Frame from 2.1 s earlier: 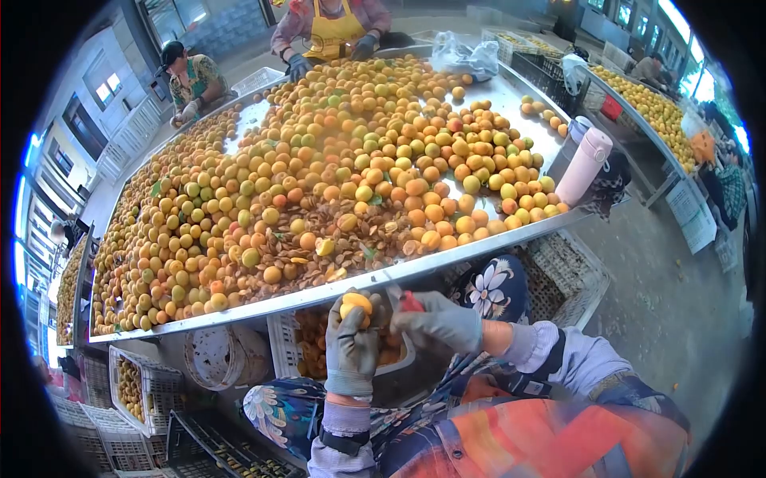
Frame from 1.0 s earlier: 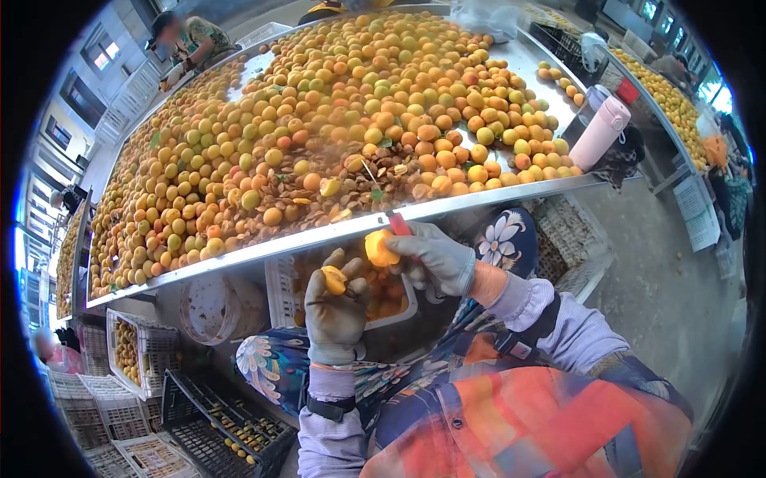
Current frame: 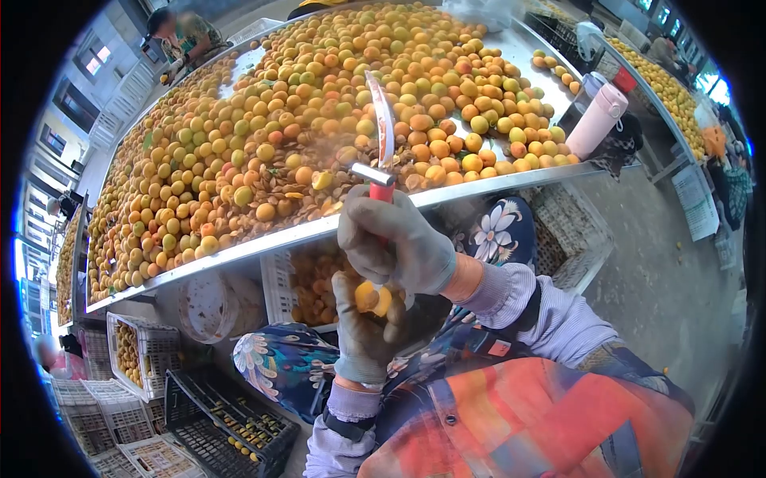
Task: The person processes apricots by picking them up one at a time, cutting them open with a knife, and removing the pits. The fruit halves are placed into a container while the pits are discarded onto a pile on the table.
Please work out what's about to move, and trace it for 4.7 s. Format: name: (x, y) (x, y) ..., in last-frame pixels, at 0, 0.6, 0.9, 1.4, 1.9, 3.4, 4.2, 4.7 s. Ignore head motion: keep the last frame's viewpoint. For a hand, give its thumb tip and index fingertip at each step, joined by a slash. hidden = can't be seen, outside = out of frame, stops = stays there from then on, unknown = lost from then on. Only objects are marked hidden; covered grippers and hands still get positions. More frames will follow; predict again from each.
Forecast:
red-handled curved knife: (382, 189) (378, 231) (378, 236) (406, 193) (387, 166) (375, 101) (403, 92) (403, 91)
yellow-orange apricot: (372, 298) (399, 304) (401, 301) (403, 299) (378, 260) hidden hidden hidden
left hand: (370, 289)/(375, 270) (365, 273)/(407, 270) (372, 270)/(409, 273) (378, 272)/(418, 278) (359, 247)/(387, 255) (276, 171)/(264, 157) (317, 103)/(299, 100) (356, 77)/(342, 64)
right hand: (356, 207)/(357, 238) (351, 260)/(364, 272) (349, 257)/(365, 272) (389, 201)/(386, 225) (365, 167)/(367, 200) (365, 103)/(365, 121) (395, 95)/(375, 107) (397, 95)/(377, 106)

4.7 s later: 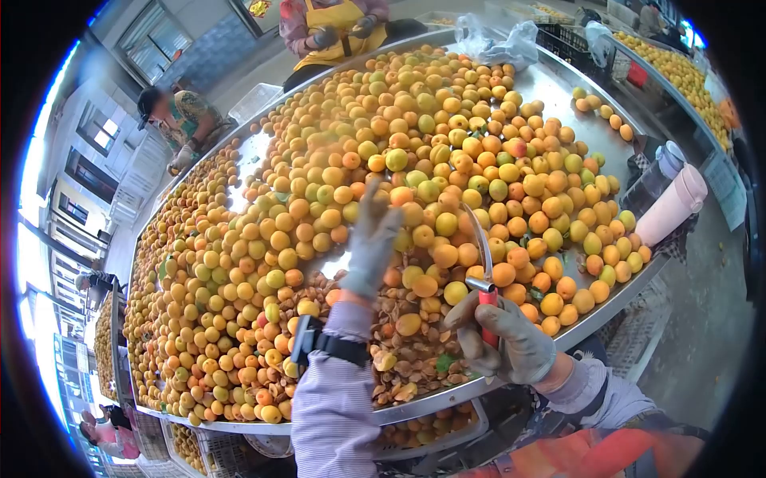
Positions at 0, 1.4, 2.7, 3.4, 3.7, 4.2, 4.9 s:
red-handled curved knife: (487, 295) (545, 249) (550, 245) (541, 247) (534, 248) (515, 268) (522, 271)
handful of yellow and orange apricots: hidden hidden hidden (431, 193) (394, 193) outside hidden
left hand: (396, 213)/(372, 187) (392, 259)/(389, 239) (423, 193)/(423, 186) (433, 198)/(429, 181) (391, 193)/(388, 173) outside (235, 437)/(222, 424)
right hand: (481, 308)/(454, 321) (538, 260)/(512, 272) (543, 254)/(515, 264) (542, 257)/(517, 267) (543, 250)/(512, 262) (529, 268)/(496, 281) (521, 266)/(495, 275)

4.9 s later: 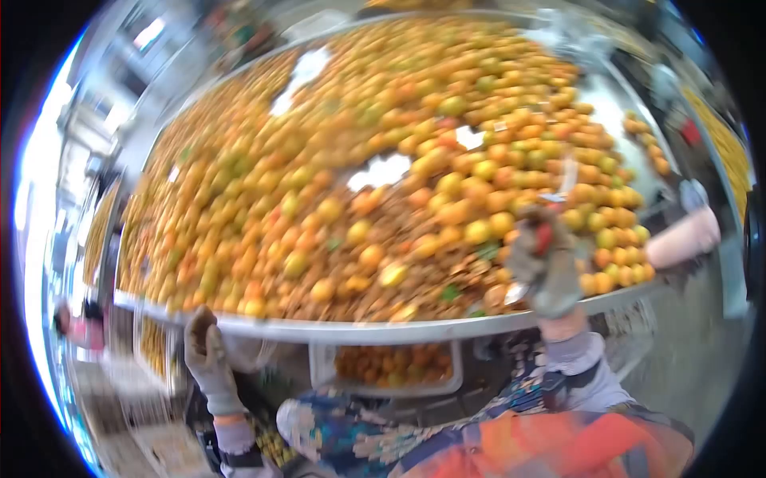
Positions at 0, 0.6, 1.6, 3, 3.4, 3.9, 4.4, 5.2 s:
red-handled curved knife: (552, 215) (594, 200) (603, 203) (615, 196) (611, 196) (573, 205) (557, 208) (568, 201)
pair of yellow-green apricots: hidden (467, 102) (483, 135) (559, 183) (400, 165) (235, 467) hidden hidden
yellow-green apricot: hidden hidden hidden hidden hidden hidden (295, 261) (306, 210)
left hand: (214, 324)/(204, 307) (470, 118)/(463, 91) (487, 137)/(482, 129) (567, 183)/(556, 176) (388, 166)/(393, 159) (205, 446)/(201, 443) (302, 270)/(295, 246) (310, 185)/(298, 169)
right hand: (551, 212)/(528, 210) (587, 206)/(573, 201) (595, 208)/(583, 198) (609, 203)/(596, 196) (609, 203)/(595, 195) (578, 208)/(553, 209) (558, 214)/(530, 216) (567, 211)/(545, 211)

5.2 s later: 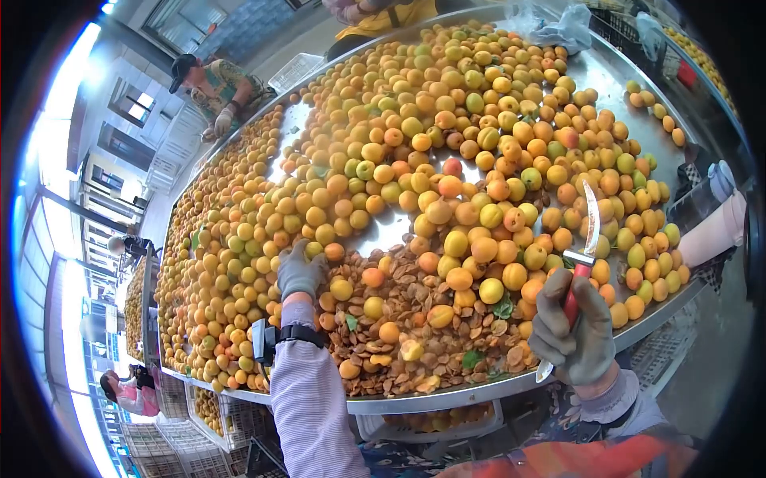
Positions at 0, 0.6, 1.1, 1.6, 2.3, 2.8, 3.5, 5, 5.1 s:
red-handled curved knife: (582, 269) (585, 271) (570, 270) (570, 276) (536, 310) (550, 303) (558, 306) (535, 306) (536, 309)
yellow-green apricot: (319, 289) (321, 251) (313, 233) (247, 347) hidden hidden hidden hidden hidden
left hand: (319, 258)/(304, 243) (331, 260)/(317, 246) (316, 232)/(314, 228) (248, 356)/(247, 350) outside (297, 379)/(279, 362) (306, 384)/(284, 354) (364, 249)/(348, 221) (384, 245)/(368, 212)
right hand: (582, 279)/(554, 291) (581, 283)/(553, 295) (570, 285)/(540, 295) (570, 282)/(539, 297) (541, 314)/(504, 326) (549, 306)/(516, 318) (553, 313)/(519, 330) (519, 323)/(498, 330) (516, 327)/(498, 334)

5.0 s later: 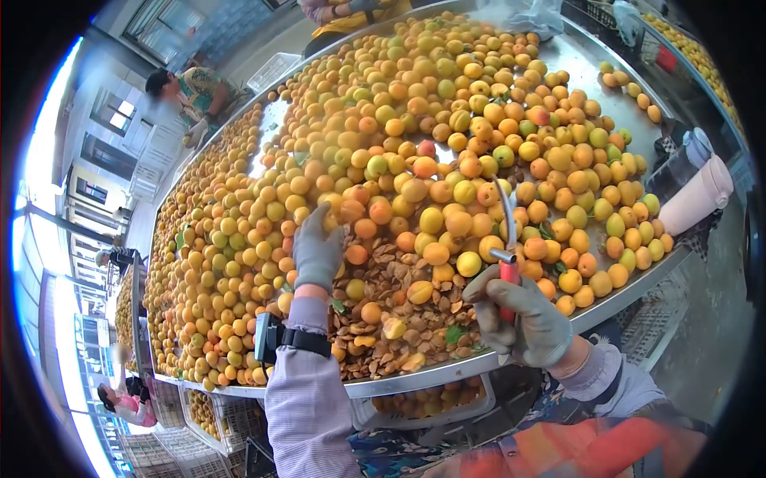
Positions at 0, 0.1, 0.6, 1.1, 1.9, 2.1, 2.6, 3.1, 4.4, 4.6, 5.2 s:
red-handled curved knife: (509, 266) (511, 270) (492, 288) (450, 419) (458, 439) (453, 447) (449, 445) (454, 453) (452, 416) (435, 424) (437, 420)
orange apricot: (351, 210) (353, 210) (365, 222) (411, 391) (435, 416) (428, 416) (426, 420) (426, 413) (427, 430) (429, 430) (392, 433)
left hand: (342, 232)/(326, 206) (361, 226)/(344, 195) (390, 237)/(366, 206) (425, 414)/(401, 377) (443, 435)/(425, 410) (443, 436)/(422, 407) (439, 435)/(417, 409) (418, 430)/(433, 407) (434, 441)/(423, 418) (438, 438)/(425, 418) (364, 441)/(392, 420)
right hand: (494, 283)/(474, 293) (491, 288)/(474, 297) (480, 300)/(466, 316) (453, 432)/(453, 444) (462, 457)/(458, 450) (454, 467)/(461, 463) (448, 453)/(458, 467) (450, 459)/(456, 468) (436, 437)/(436, 428) (427, 437)/(425, 429) (424, 435)/(422, 421)

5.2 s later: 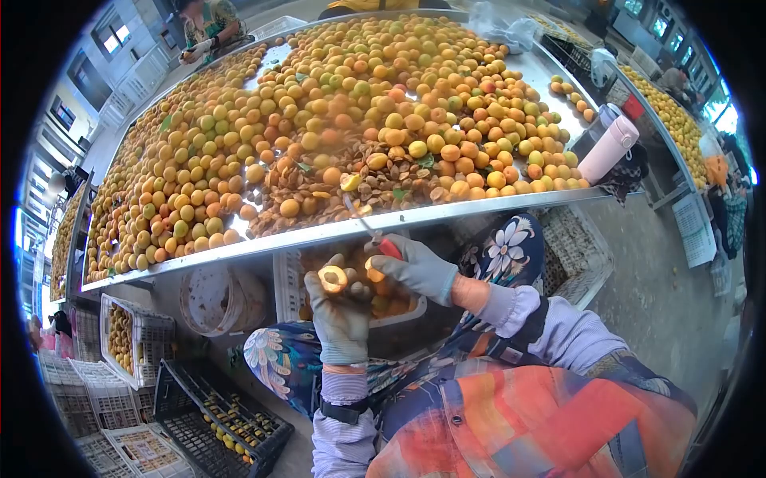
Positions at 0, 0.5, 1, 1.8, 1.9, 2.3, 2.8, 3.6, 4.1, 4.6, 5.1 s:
red-handled curved knife: (385, 244) (402, 197) (415, 211) (401, 180) (419, 142) (483, 156) (461, 211) (493, 187) (435, 221) (419, 254) (415, 265)
orange apricot: (333, 280) (370, 296) (402, 307) (373, 264) (372, 223) hidden hidden hidden hidden hidden hidden
yellow apricot: hidden hidden hidden hidden hidden hidden hidden (393, 104) (409, 208) (389, 237) (393, 244)
left hand: (307, 274)/(337, 259) (342, 282)/(379, 288) (417, 303)/(405, 276) (380, 240)/(378, 235) (380, 208)/(376, 207) (337, 188)/(326, 184) (377, 171)/(364, 156) (401, 109)/(393, 99) (410, 223)/(401, 188) (396, 251)/(375, 212) (403, 257)/(378, 220)
right hand: (372, 256)/(369, 251) (373, 213)/(364, 219) (384, 219)/(386, 253) (374, 175)/(370, 197) (392, 134)/(384, 155) (469, 151)/(461, 170) (457, 216)/(443, 230) (495, 188)/(473, 207) (447, 223)/(418, 253) (428, 254)/(414, 291) (425, 268)/(402, 287)

